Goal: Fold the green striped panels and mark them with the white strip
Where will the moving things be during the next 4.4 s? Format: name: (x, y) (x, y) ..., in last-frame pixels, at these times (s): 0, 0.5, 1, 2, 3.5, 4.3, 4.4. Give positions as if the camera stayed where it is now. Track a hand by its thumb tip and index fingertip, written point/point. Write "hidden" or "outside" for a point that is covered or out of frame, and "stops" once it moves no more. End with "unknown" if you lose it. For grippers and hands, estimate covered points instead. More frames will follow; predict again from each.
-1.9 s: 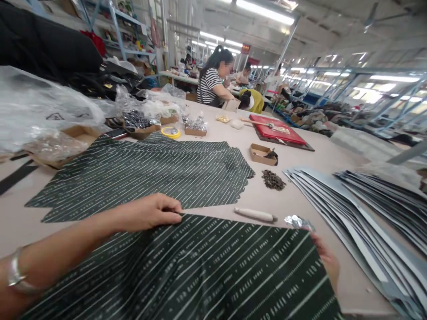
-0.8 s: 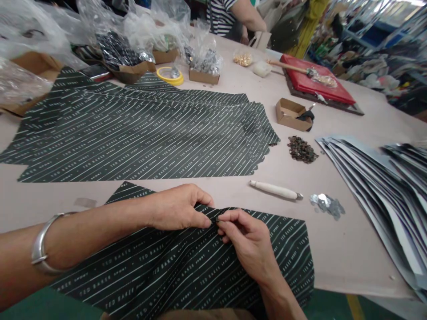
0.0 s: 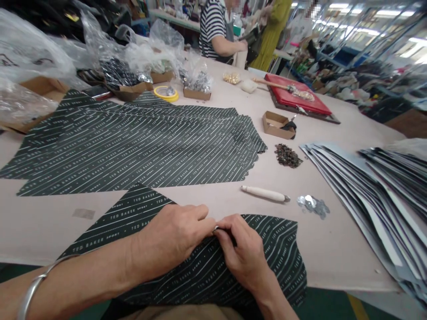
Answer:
green striped fabric panel with white strip: (197, 265) (202, 274) (203, 297) (218, 279) (193, 272) (199, 273) (199, 274)
left hand: (205, 225)/(202, 235) (206, 242)/(204, 249) (209, 267)/(205, 276) (197, 311)/(210, 299) (214, 241)/(209, 248) (216, 245)/(211, 250) (217, 246)/(213, 249)
right hand: (222, 229)/(215, 233) (225, 245)/(217, 244) (225, 268)/(217, 270) (237, 297)/(225, 298) (222, 243)/(221, 250) (224, 248)/(217, 249) (224, 249)/(216, 251)

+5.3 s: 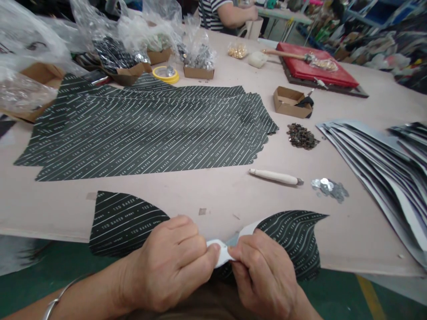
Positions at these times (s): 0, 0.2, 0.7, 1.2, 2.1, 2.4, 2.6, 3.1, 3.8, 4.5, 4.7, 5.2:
green striped fabric panel with white strip: (217, 253) (219, 258) (217, 254) (216, 252) (196, 230) (207, 233) (207, 226) (208, 237) stops
left hand: (205, 256)/(217, 254) (205, 251)/(216, 253) (206, 240)/(210, 249) (211, 238)/(217, 246) (209, 198)/(213, 197) (207, 213)/(216, 206) (192, 209)/(218, 204) unknown
right hand: (240, 255)/(229, 261) (240, 255)/(230, 262) (235, 246)/(226, 251) (237, 241)/(227, 249) (241, 201)/(234, 200) (240, 214)/(230, 206) (276, 213)/(266, 208) (324, 198)/(315, 190) (218, 196)/(218, 196) (219, 198)/(212, 200) (220, 198)/(216, 202) (221, 198)/(220, 203)

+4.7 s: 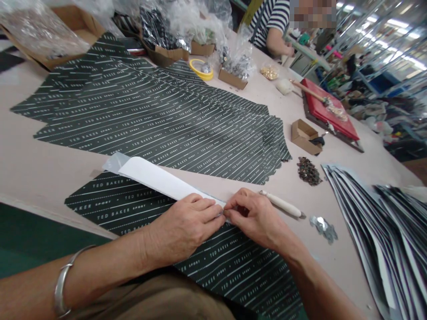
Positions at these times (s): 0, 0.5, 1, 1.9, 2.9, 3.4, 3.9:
white-handled metal-tipped tool: (284, 204) (284, 204) (284, 204) (297, 219) (268, 227) (239, 196) (239, 205)
right hand: (231, 212)/(227, 217) (231, 212)/(229, 218) (233, 211)/(229, 209) (337, 215)/(324, 220) (276, 207)/(273, 236) (221, 172)/(237, 204) (226, 182)/(241, 215)

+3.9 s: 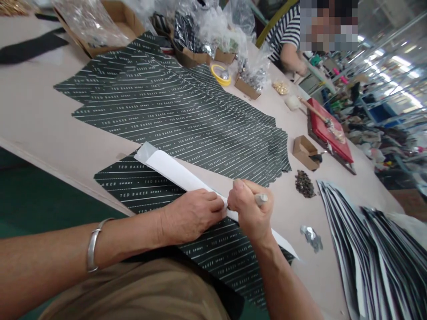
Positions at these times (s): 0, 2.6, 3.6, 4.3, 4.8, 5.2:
green striped fabric panel with white strip: (187, 120) (187, 120) (187, 120) (206, 179) (220, 224) (205, 239)
white-handled metal-tipped tool: (246, 203) (283, 207) stops
small dark metal snap: hidden hidden hidden (329, 220) (302, 220) (278, 220)
right hand: (241, 180)/(250, 209) (306, 192)/(304, 196) (310, 196)/(304, 193) (336, 218)/(323, 225) (400, 265)/(383, 254) (305, 251)/(300, 249)

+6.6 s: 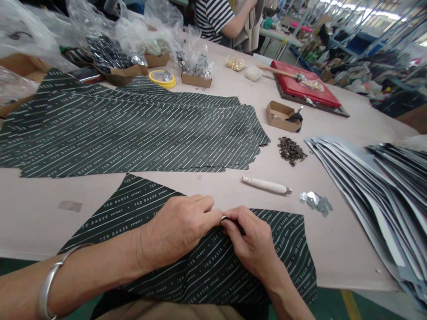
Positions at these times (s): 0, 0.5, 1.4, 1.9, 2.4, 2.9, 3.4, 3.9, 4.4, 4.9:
green striped fabric panel with white strip: (197, 258) (202, 260) (201, 233) (200, 247) stops
small silver washer: hidden hidden hidden hidden (306, 195) (260, 200) (206, 207) stops
left hand: (215, 216)/(209, 224) (213, 220)/(204, 235) unknown
right hand: (227, 220)/(221, 222) (230, 229)/(222, 231) (270, 228)/(264, 227) (309, 204)/(301, 200) (315, 196)/(310, 202) (220, 202)/(221, 212) (213, 204)/(216, 212) (209, 204)/(213, 210) (212, 203)/(216, 213) (212, 204)/(216, 216)

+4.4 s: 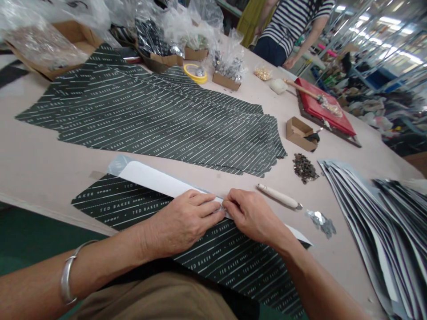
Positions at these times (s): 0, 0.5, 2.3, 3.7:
white-handled metal-tipped tool: (280, 196) (280, 196) (263, 214) (236, 192)
left hand: (214, 223)/(225, 214) (215, 223)/(226, 213) (216, 218)/(223, 215) (213, 221)/(217, 217)
right hand: (228, 202)/(232, 213) (230, 204)/(231, 216) (302, 195)/(288, 225) (230, 165)/(247, 196)

